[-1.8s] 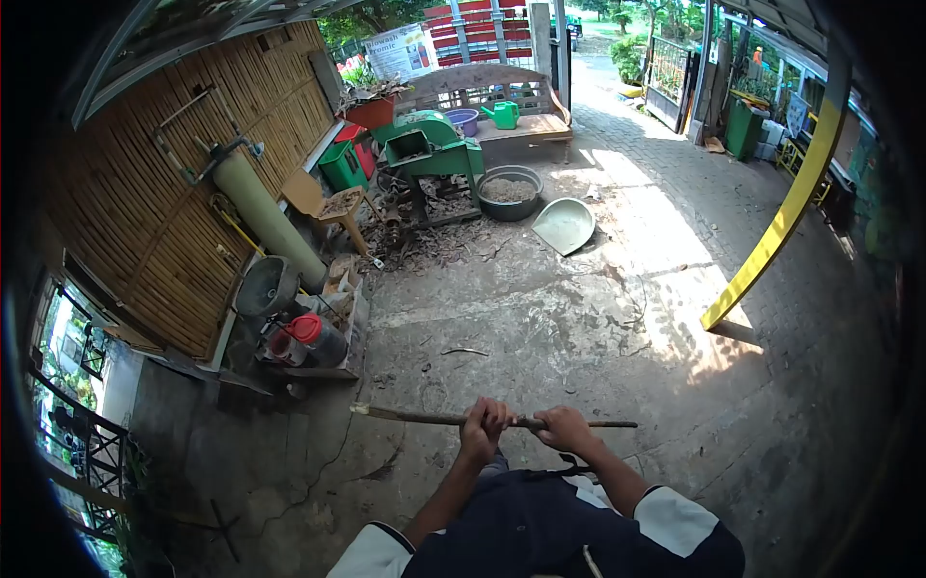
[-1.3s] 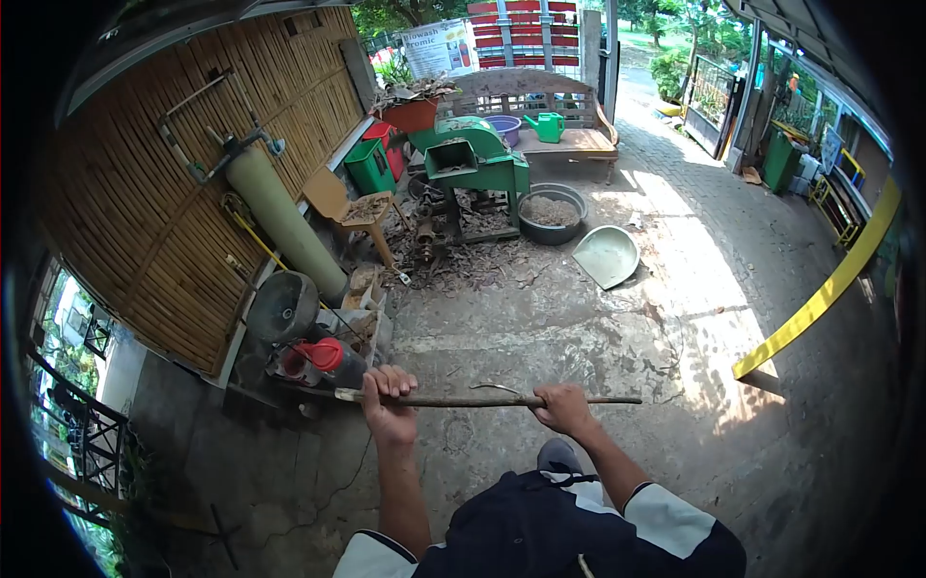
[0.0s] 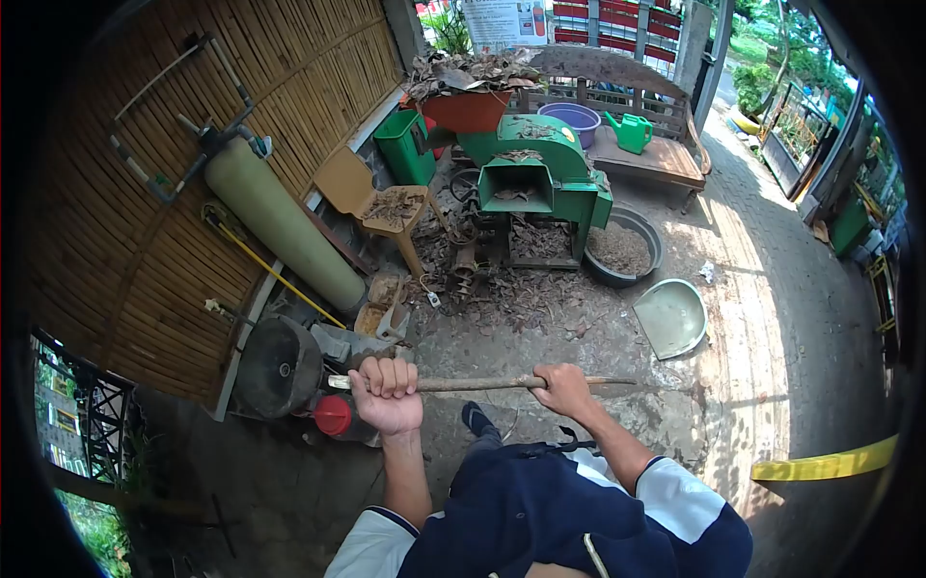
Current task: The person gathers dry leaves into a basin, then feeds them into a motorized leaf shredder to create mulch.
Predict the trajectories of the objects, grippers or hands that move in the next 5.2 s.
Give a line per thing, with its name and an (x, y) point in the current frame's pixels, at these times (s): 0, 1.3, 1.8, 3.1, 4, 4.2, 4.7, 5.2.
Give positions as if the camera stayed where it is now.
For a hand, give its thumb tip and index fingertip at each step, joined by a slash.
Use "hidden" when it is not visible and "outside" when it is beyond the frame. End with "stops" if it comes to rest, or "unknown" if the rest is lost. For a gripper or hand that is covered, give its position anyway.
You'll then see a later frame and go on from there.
long wooden stick: (485, 383) (369, 58) (418, 51) (379, 35) (425, 14) (437, 34) (437, 37) (378, 34)
left hand: (344, 366)/(376, 391) (285, 52)/(305, 62) (382, 15)/(383, 23) outside outside outside outside/(421, 4) outside
right hand: (527, 382)/(542, 382) (481, 77)/(505, 51) (465, 83)/(473, 71) stops

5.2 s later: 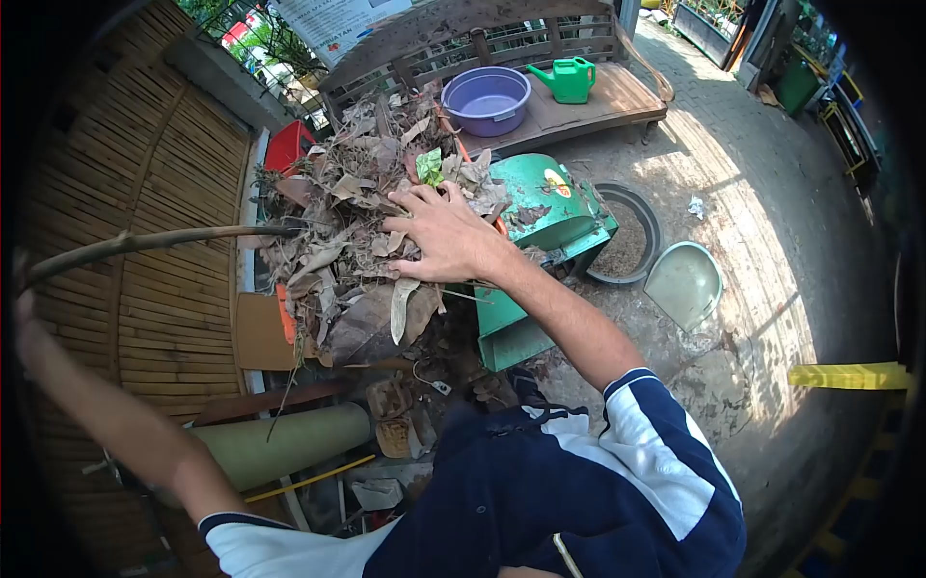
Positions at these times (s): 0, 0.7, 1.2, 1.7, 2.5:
long wooden stick: (145, 240) (200, 230) (242, 225) (186, 258) (129, 255)
pile of dry leaves: (369, 224) (358, 241) (352, 250) (341, 262) (337, 260)

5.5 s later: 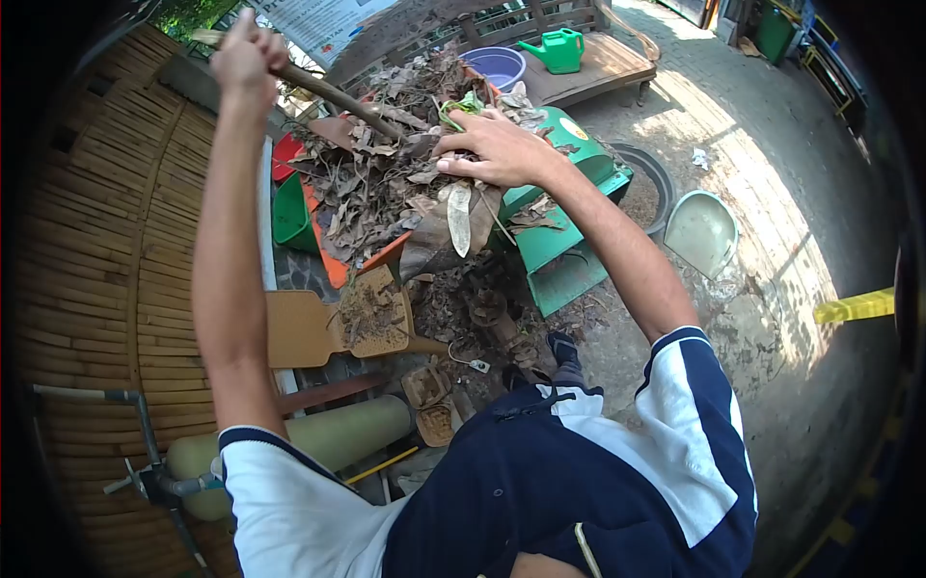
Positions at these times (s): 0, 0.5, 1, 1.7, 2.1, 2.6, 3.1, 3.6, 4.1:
long wooden stick: (340, 98) (317, 115) (307, 122) (297, 131) (324, 158) (216, 146) (345, 184) (355, 189) (115, 242)
pile of dry leaves: (405, 159) (418, 149) (416, 151) (413, 154) (416, 158) (412, 165) (412, 152) (421, 148) (454, 182)
left hand: (245, 10)/(245, 41) (186, 38)/(189, 63) unknown

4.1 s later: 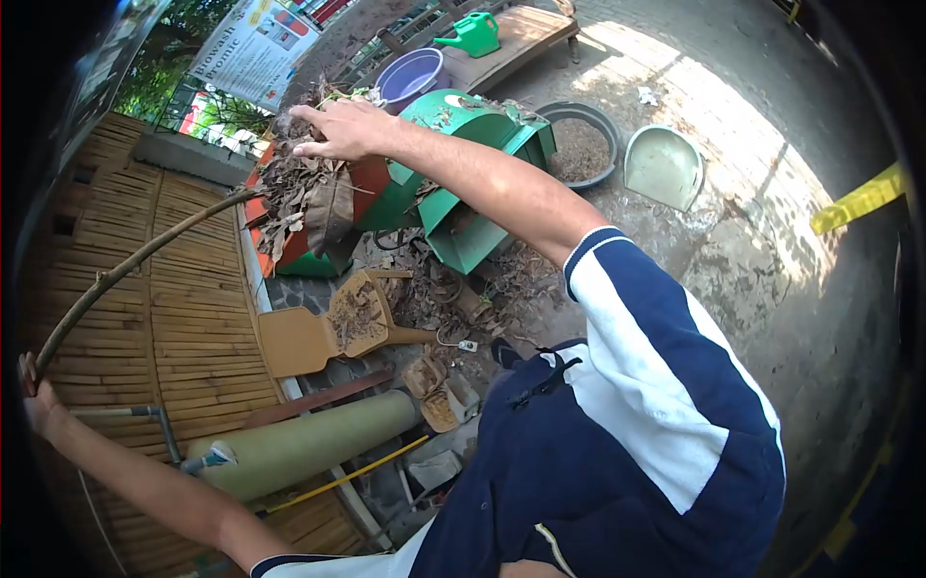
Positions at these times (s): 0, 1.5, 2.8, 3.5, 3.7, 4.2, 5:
long wooden stick: (123, 269) (792, 522) hidden hidden hidden hidden hidden
right hand: (304, 153)/(301, 111) (804, 476)/(804, 470) unknown

